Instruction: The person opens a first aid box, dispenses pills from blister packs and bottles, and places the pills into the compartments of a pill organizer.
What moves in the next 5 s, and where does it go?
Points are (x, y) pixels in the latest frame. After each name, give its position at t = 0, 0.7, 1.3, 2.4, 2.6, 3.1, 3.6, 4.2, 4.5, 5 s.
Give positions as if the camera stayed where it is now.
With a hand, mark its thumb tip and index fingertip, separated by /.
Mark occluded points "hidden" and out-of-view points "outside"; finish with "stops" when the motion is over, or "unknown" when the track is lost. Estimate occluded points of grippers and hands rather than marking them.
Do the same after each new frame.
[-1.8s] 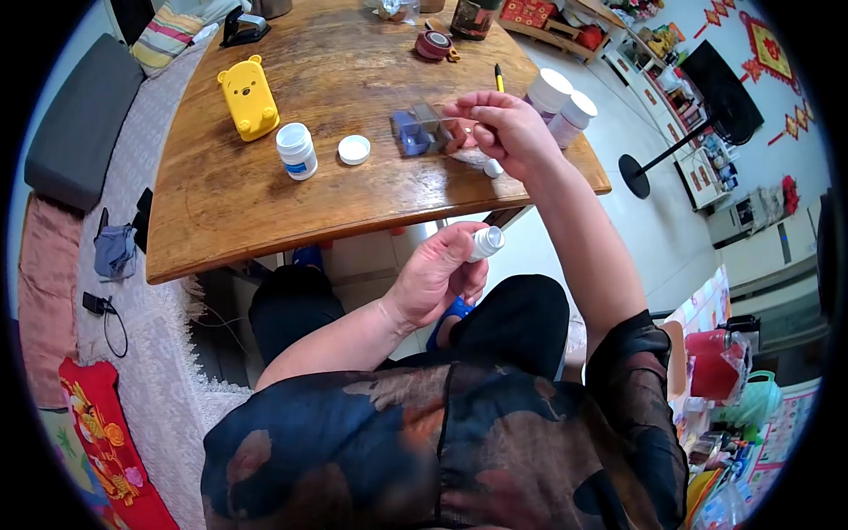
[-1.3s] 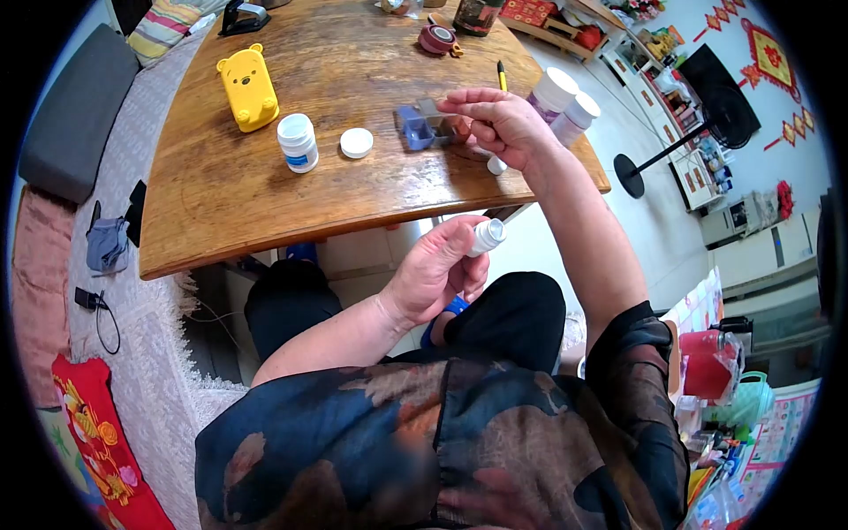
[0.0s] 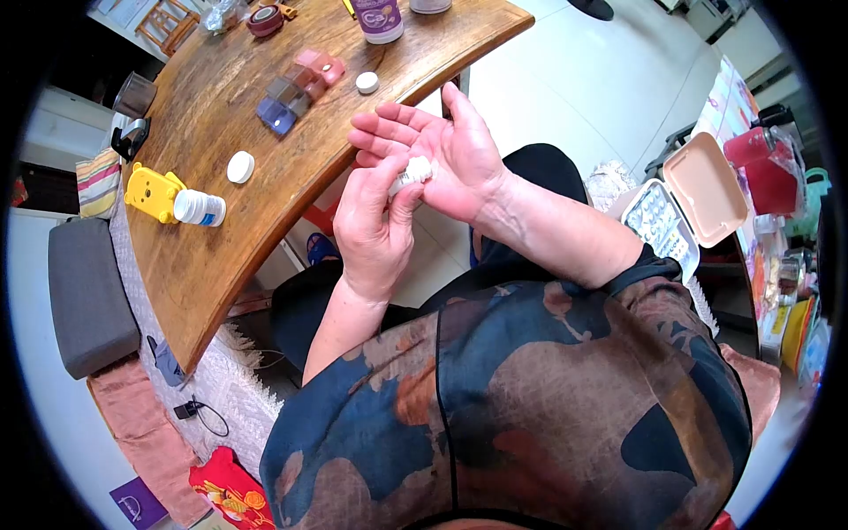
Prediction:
small white pill bottle: (409, 175) (403, 174) (360, 171) (340, 170) (340, 169) (365, 175) (387, 173) (368, 169) (332, 178) (324, 185)
small round white pill: hidden hidden hidden hidden hidden hidden hidden (411, 154) (347, 80) (269, 82)
left hand: (420, 185)/(405, 158) (416, 183)/(400, 159) (337, 182)/(362, 151) (310, 184)/(344, 150) (312, 182)/(344, 151) (374, 184)/(360, 154) (398, 182)/(380, 158) (355, 180)/(367, 154) (309, 198)/(335, 159) (296, 205)/(326, 164)
right hand: (456, 84)/(384, 110) (460, 86)/(388, 113) (441, 53)/(397, 68) (267, 14)/(251, 50) (286, 8)/(259, 45) (427, 74)/(355, 95) (434, 75)/(358, 101) (431, 76)/(361, 97) (356, 12)/(299, 43) (259, 15)/(224, 67)

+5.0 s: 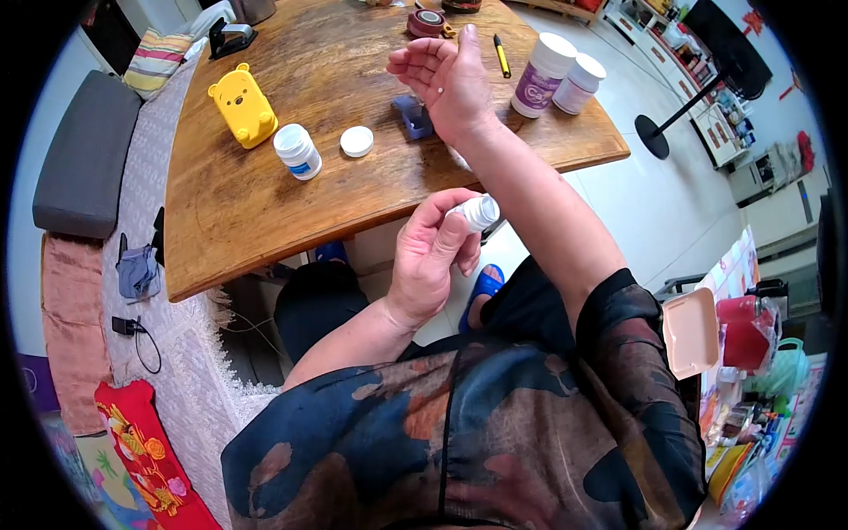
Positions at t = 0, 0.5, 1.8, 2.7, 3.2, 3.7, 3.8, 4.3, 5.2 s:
small white pill bottle: (476, 215) (479, 218) (518, 222) hidden hidden hidden hidden (569, 255) (628, 344)
left hand: (452, 218)/(477, 197) (459, 221)/(483, 203) (499, 211)/(516, 219) (526, 223)/(528, 240) (520, 226)/(523, 238) (525, 223)/(528, 229) (526, 221)/(529, 225) (572, 262)/(575, 251) (589, 343)/(608, 315)
right hand: (472, 31)/(409, 47) (493, 15)/(417, 36) (526, 234)/(517, 207) (529, 228)/(537, 216) (519, 240)/(522, 242) (520, 241)/(522, 259) (525, 227)/(524, 248) (583, 249)/(568, 269) (635, 347)/(631, 339)

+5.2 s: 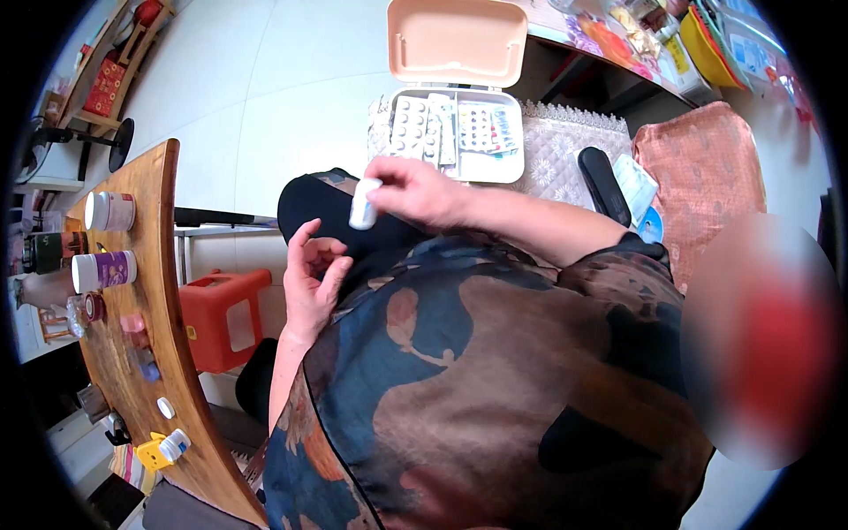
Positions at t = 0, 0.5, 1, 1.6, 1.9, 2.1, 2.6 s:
blister pack of pink capsules: (501, 129) (501, 129) (501, 129) (500, 125) (509, 110) (525, 88) (522, 86)
left hand: (343, 259)/(318, 223) (313, 266)/(304, 250) (314, 272)/(306, 257) (318, 273)/(312, 261) stops
right hand: (371, 196)/(364, 191) (498, 150)/(518, 153) (504, 135)/(516, 115) (510, 116)/(513, 103) (519, 101)/(519, 100) (533, 81)/(533, 83) (528, 83)/(532, 80)

